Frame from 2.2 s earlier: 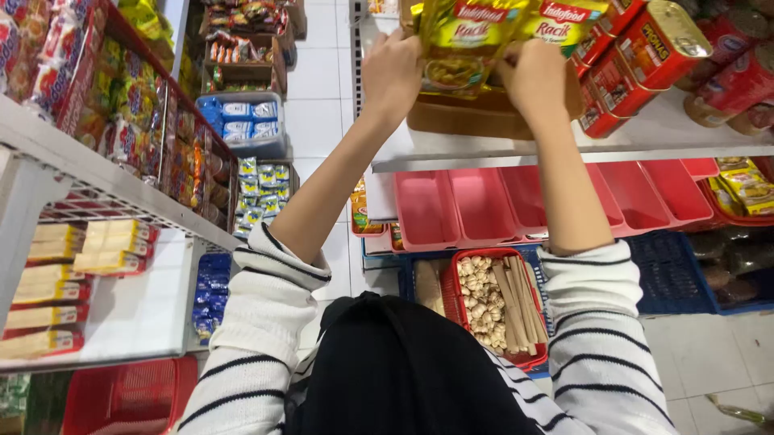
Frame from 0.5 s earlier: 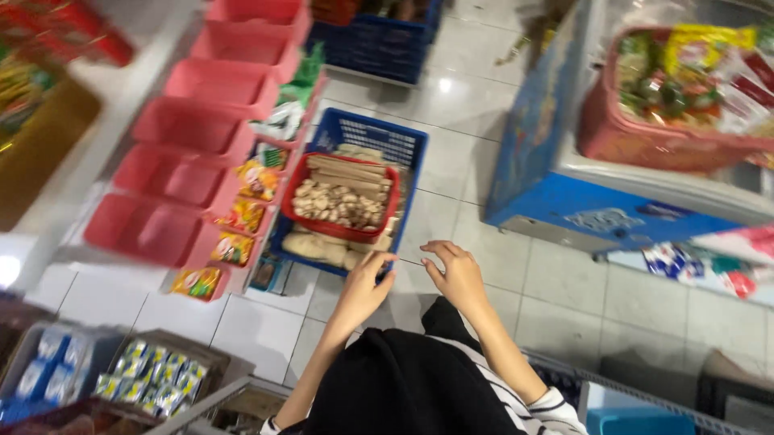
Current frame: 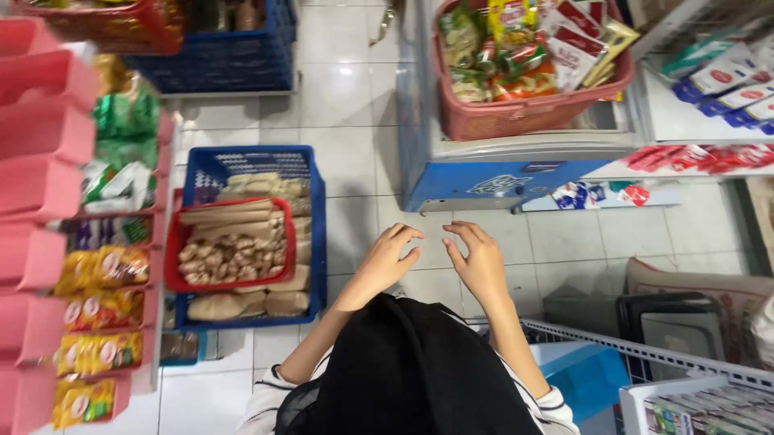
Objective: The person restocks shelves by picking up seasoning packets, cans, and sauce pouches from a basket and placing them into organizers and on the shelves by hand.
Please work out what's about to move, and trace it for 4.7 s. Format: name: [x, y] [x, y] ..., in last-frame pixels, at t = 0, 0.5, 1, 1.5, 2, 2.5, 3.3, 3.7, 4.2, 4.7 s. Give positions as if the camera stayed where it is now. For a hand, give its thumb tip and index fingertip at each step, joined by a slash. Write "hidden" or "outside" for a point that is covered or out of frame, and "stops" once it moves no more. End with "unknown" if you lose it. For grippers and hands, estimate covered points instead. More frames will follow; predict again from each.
yellow-green mushroom seasoning packet: [460, 36] [460, 36] [460, 36] [476, 70] outside outside outside outside [230, 76] [278, 123]
left hand: [420, 250]/[421, 237] [452, 180]/[454, 168] [452, 107]/[452, 94] [436, 120]/[438, 108] [392, 71]/[412, 83] outside [126, 1]/outside [220, 34]/[225, 27] [232, 114]/[228, 96] [284, 147]/[276, 146]
right hand: [445, 239]/[446, 227] [482, 175]/[482, 164] [465, 86]/[481, 64] [456, 88]/[468, 80] [467, 11]/[466, 5] [288, 10]/[268, 0] [244, 43]/[207, 24] [207, 8]/outside [261, 60]/[237, 72] [277, 111]/[256, 127]

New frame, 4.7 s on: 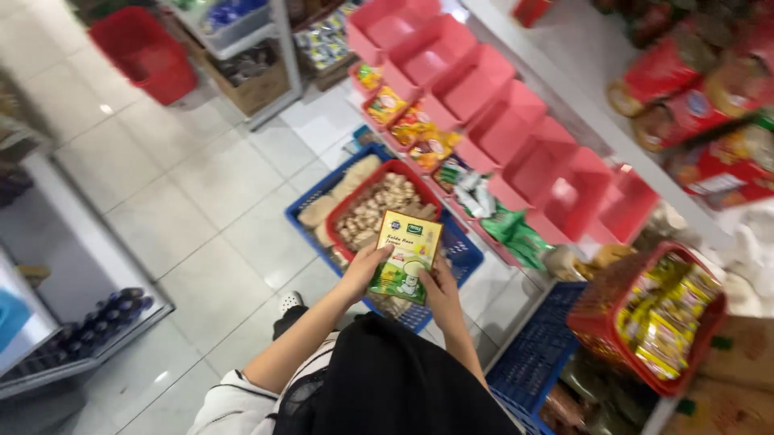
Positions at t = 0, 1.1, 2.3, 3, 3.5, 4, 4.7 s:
yellow-green mushroom seasoning packet: [405, 256] [165, 121] outside outside outside stops
left hand: [389, 246]/[400, 244] [144, 160]/[147, 142] outside outside outside outside outside
right hand: [420, 271]/[426, 247] [194, 136]/[191, 120] outside outside outside outside outside

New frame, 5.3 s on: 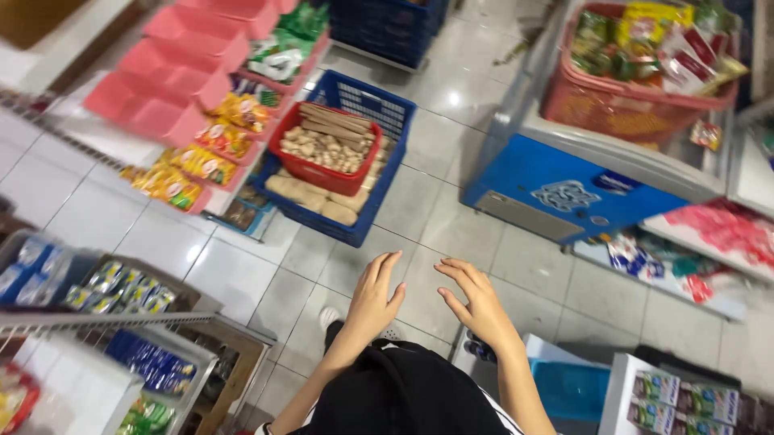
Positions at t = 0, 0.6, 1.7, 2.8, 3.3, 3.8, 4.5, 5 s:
small green ABC can: [641, 68] [641, 68] [641, 68] [622, 80] [607, 77] [585, 68] [591, 69] [661, 60]
left hand: [404, 284]/[398, 251] [492, 200]/[497, 174] [585, 95]/[591, 83] [605, 82]/[592, 91] [580, 81]/[590, 102] [566, 69]/[580, 95] [579, 55]/[598, 77] [618, 78]/[633, 92]
right hand: [439, 292]/[437, 268] [517, 211]/[518, 193] [607, 95]/[621, 74] [602, 100]/[619, 79] [617, 80]/[617, 49] [589, 49]/[611, 34] [655, 80]/[634, 85] [669, 70]/[653, 60]

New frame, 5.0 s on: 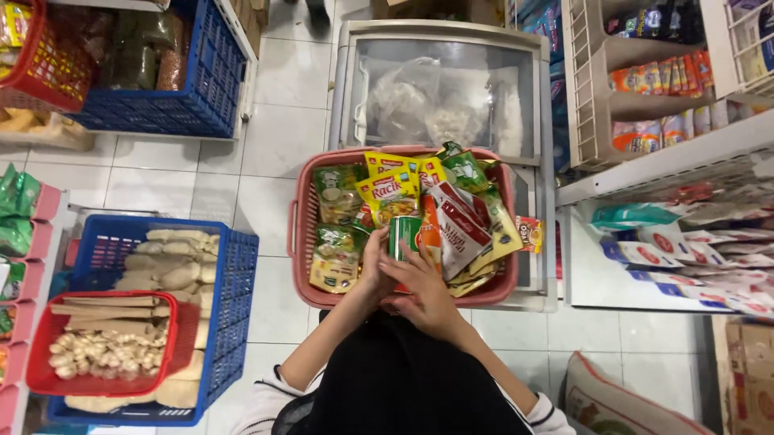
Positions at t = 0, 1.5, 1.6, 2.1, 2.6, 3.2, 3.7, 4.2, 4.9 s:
small green ABC can: [404, 239] [387, 240] [365, 240] [292, 305] [160, 364] outside outside outside outside
left hand: [383, 228]/[410, 230] [365, 221]/[385, 216] [339, 227]/[362, 219] [282, 289]/[291, 264] [179, 353]/[135, 351] outside outside outside outside
right hand: [392, 300]/[383, 265] [399, 302]/[389, 259] [412, 280]/[398, 259] [321, 308]/[305, 279] [190, 370]/[169, 333] outside outside outside outside

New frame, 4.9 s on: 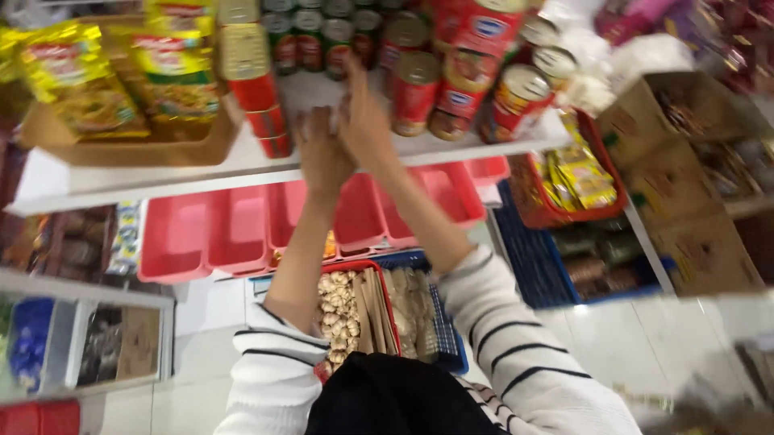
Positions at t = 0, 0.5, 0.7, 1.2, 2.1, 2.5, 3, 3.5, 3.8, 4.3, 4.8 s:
small green ABC can: outside outside outside outside outside outside outside outside outside [414, 333] [443, 304]
left hand: [347, 132]/[343, 108] [344, 134]/[352, 122] [390, 253]/[398, 243] outside outside outside outside outside outside/[444, 406] [386, 314]/[408, 296] [424, 292]/[398, 266]
right hand: [345, 109]/[355, 64] [418, 340]/[430, 321] [453, 397]/[469, 383] outside outside outside outside outside outside/[419, 416] [462, 372]/[460, 344] [455, 339]/[467, 298]

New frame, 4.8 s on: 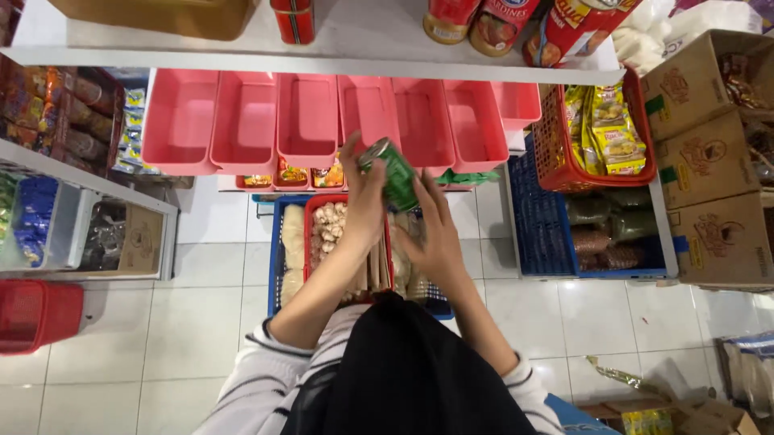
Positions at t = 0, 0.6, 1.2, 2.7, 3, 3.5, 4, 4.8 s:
small green ABC can: [392, 174] [382, 33] outside outside outside hidden hidden hidden
left hand: [378, 162]/[358, 134] [377, 73]/[354, 15] [358, 17]/outside [386, 109]/[382, 83] [416, 278]/[430, 260] [419, 340]/[437, 335] outside outside
right hand: [400, 222]/[421, 177] [401, 80]/[403, 42] [361, 2]/outside [435, 229]/[447, 209] [466, 318]/[484, 305] [455, 390]/[476, 384] outside outside

